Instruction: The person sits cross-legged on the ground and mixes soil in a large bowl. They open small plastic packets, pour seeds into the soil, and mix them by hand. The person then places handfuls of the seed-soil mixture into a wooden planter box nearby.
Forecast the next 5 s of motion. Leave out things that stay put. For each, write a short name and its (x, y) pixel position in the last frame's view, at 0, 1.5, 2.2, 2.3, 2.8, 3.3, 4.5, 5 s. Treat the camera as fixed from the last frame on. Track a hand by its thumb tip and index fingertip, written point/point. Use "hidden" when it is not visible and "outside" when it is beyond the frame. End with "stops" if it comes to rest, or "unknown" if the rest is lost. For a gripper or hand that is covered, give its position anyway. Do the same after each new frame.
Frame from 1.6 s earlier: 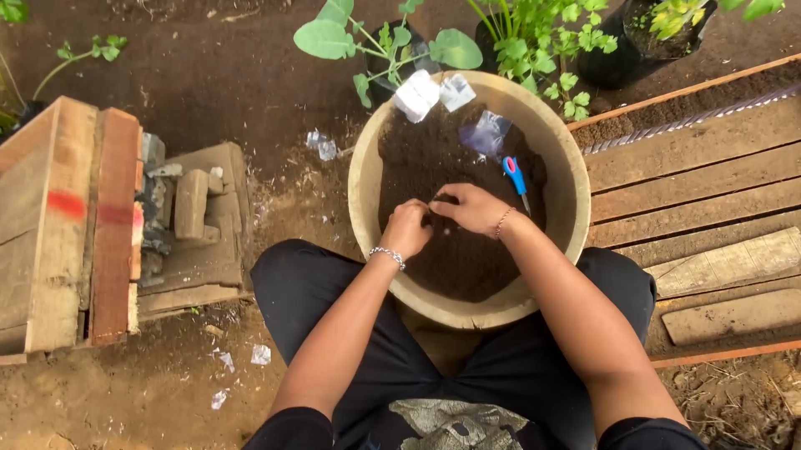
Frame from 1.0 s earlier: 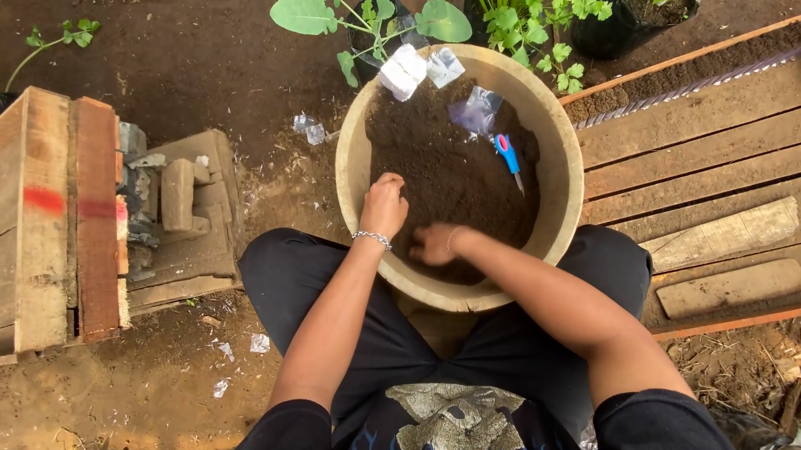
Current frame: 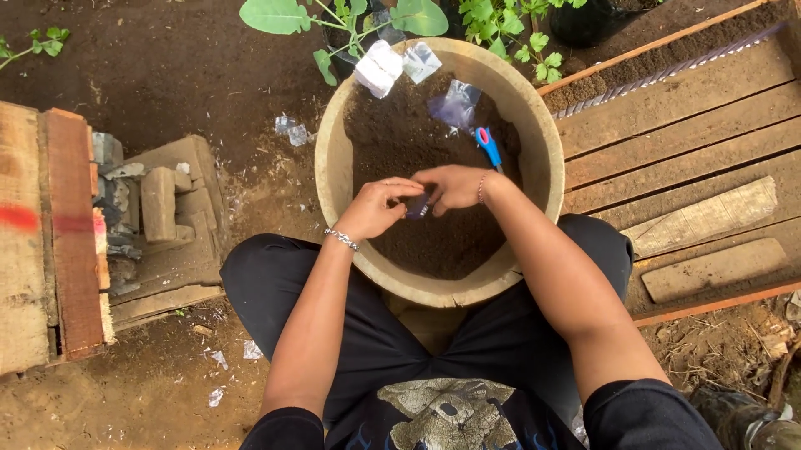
small purple plastic seedling bag: (418, 205) (396, 168) (406, 183) (404, 180) (403, 180) (406, 176) (420, 187) (424, 190)
left hand: (401, 208)/(421, 192) (415, 178)/(405, 158) (428, 200)/(418, 167) (426, 200)/(416, 165) (425, 198)/(412, 169) (426, 194)/(415, 163) (433, 202)/(428, 175) (439, 203)/(435, 182)
right hand: (437, 217)/(410, 196) (451, 180)/(414, 136) (422, 181)/(417, 176) (417, 181)/(414, 179) (413, 180)/(411, 178) (417, 154)/(405, 136) (436, 179)/(429, 171) (433, 181)/(416, 179)

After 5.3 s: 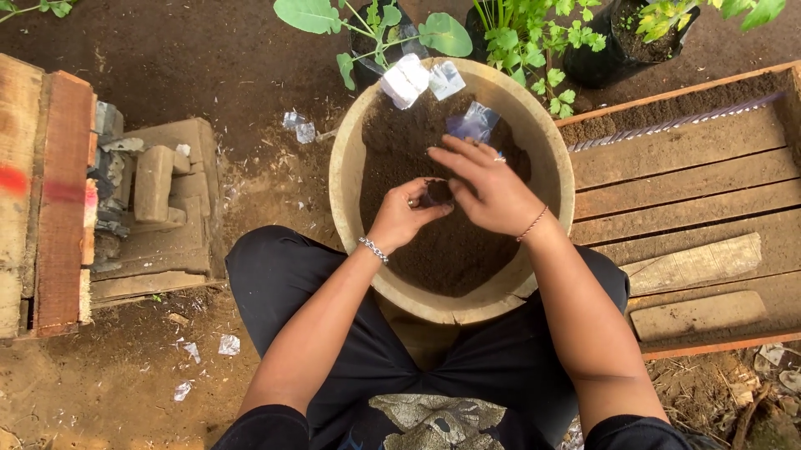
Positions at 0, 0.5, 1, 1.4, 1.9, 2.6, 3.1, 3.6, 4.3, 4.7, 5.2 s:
small purple plastic seedling bag: (434, 194) (421, 176) (428, 184) (454, 162) (629, 144) (563, 162) (570, 165) (571, 161) hidden hidden hidden
small purple plastic seedling bag: hidden hidden hidden hidden hidden hidden hidden hidden (464, 123) (469, 137) (455, 172)
left hand: (453, 210)/(448, 182) (435, 190)/(425, 161) (442, 195)/(435, 163) (429, 179)/(425, 157) (465, 200)/(461, 180) (486, 202)/(479, 184) (484, 204)/(477, 185) (477, 206)/(471, 186) (431, 226)/(428, 203) (432, 203)/(428, 183) (444, 183)/(447, 177)
right hand: (455, 183)/(430, 150) (446, 172)/(437, 136) (425, 202)/(417, 184) (441, 180)/(442, 151) (600, 150)/(619, 132) (557, 176)/(562, 157) (561, 184)/(565, 149) (590, 167)/(590, 143) (469, 117)/(466, 112) (468, 131)/(464, 131) (455, 168)/(451, 143)

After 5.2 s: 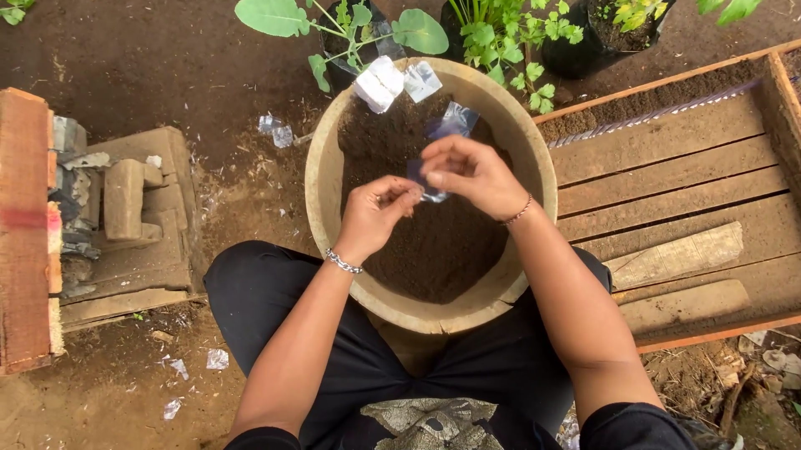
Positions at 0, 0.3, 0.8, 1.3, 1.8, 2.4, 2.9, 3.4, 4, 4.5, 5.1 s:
small purple plastic seedling bag: (428, 183) (420, 187) (414, 195) (413, 183) (418, 193) (417, 189) (391, 173) (386, 183) (405, 205) (399, 200) (408, 209)
left hand: (418, 193)/(420, 188) (410, 187)/(411, 169) (405, 191)/(402, 197) (404, 182)/(403, 196) (410, 192)/(411, 187) (409, 193)/(406, 186) (380, 182)/(375, 167) (381, 188)/(382, 171) (404, 219)/(408, 202) (394, 206)/(402, 191) (411, 217)/(414, 197)
right hand: (427, 178)/(422, 152) (416, 180)/(416, 169) (408, 190)/(404, 170) (421, 172)/(421, 156) (410, 198)/(407, 163) (414, 182)/(412, 160) (376, 201)/(378, 183) (377, 274)/(386, 271) (393, 160)/(397, 165) (392, 265)/(411, 248) (408, 153)/(406, 167)

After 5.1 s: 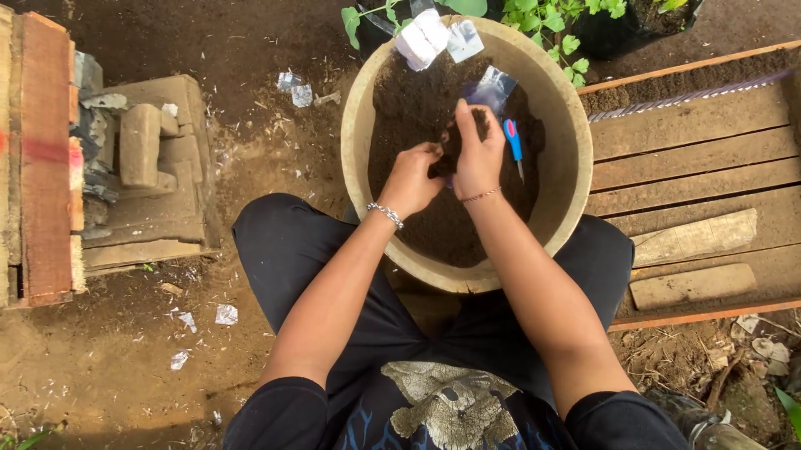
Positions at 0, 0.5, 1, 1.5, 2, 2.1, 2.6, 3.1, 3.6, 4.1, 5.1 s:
small purple plastic seedling bag: (442, 169) (441, 164) (455, 195) (463, 157) (452, 161) (452, 161) (448, 155) (443, 154) (440, 150) (456, 153) (464, 169)
left hand: (445, 177)/(449, 157) (434, 172)/(448, 153) (445, 199)/(467, 189) (469, 206)/(444, 139) (467, 180)/(457, 149) (467, 179)/(455, 152) (467, 164)/(463, 146) (463, 166)/(458, 144) (458, 157)/(451, 130) (466, 165)/(462, 134) (468, 180)/(471, 158)
right hand: (459, 105)/(455, 119) (474, 175)/(460, 138) (451, 223)/(451, 220) (448, 180)/(443, 148) (444, 173)/(440, 145) (446, 175)/(443, 145) (511, 124)/(517, 112) (656, 107)/(666, 100) (467, 181)/(464, 157) (441, 248)/(448, 234) (505, 166)/(496, 157)

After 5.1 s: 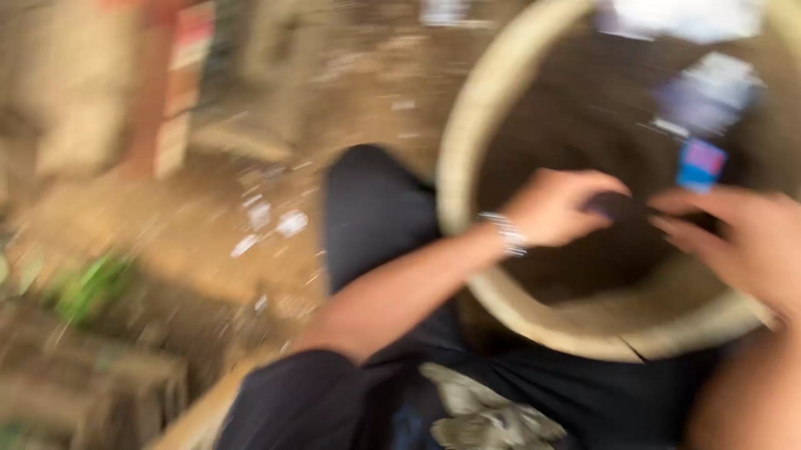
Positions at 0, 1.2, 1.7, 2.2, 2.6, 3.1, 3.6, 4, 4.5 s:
small purple plastic seedling bag: (606, 205) hidden hidden (569, 192) (625, 206) (634, 201) (627, 188) (636, 196) (638, 193)

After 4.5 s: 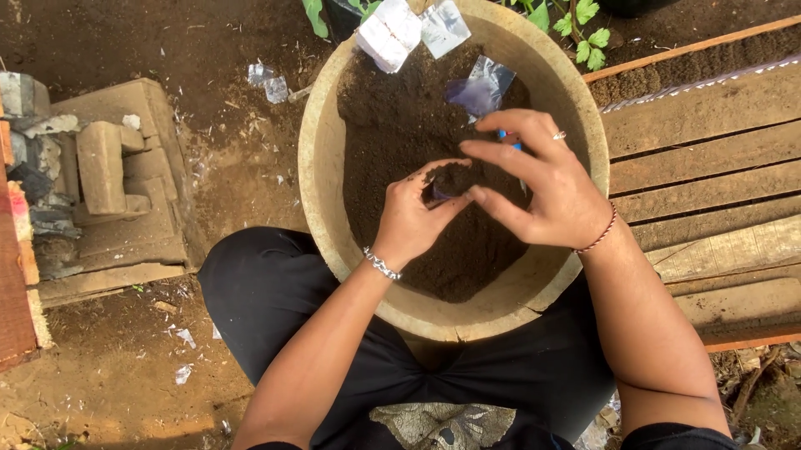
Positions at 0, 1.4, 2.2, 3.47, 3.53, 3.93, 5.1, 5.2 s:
small purple plastic seedling bag: (449, 185) (652, 153) (584, 134) (596, 135) (597, 135) (596, 136) hidden hidden
left hand: (472, 198)/(465, 165) (499, 224)/(492, 182) (490, 239)/(483, 197) (467, 243)/(459, 192) (466, 242)/(458, 192) (478, 242)/(461, 195) (465, 233)/(457, 184) (461, 233)/(453, 187)
right hand: (473, 191)/(466, 154) (615, 169)/(627, 143) (588, 146)/(592, 131) (584, 154)/(604, 118) stops

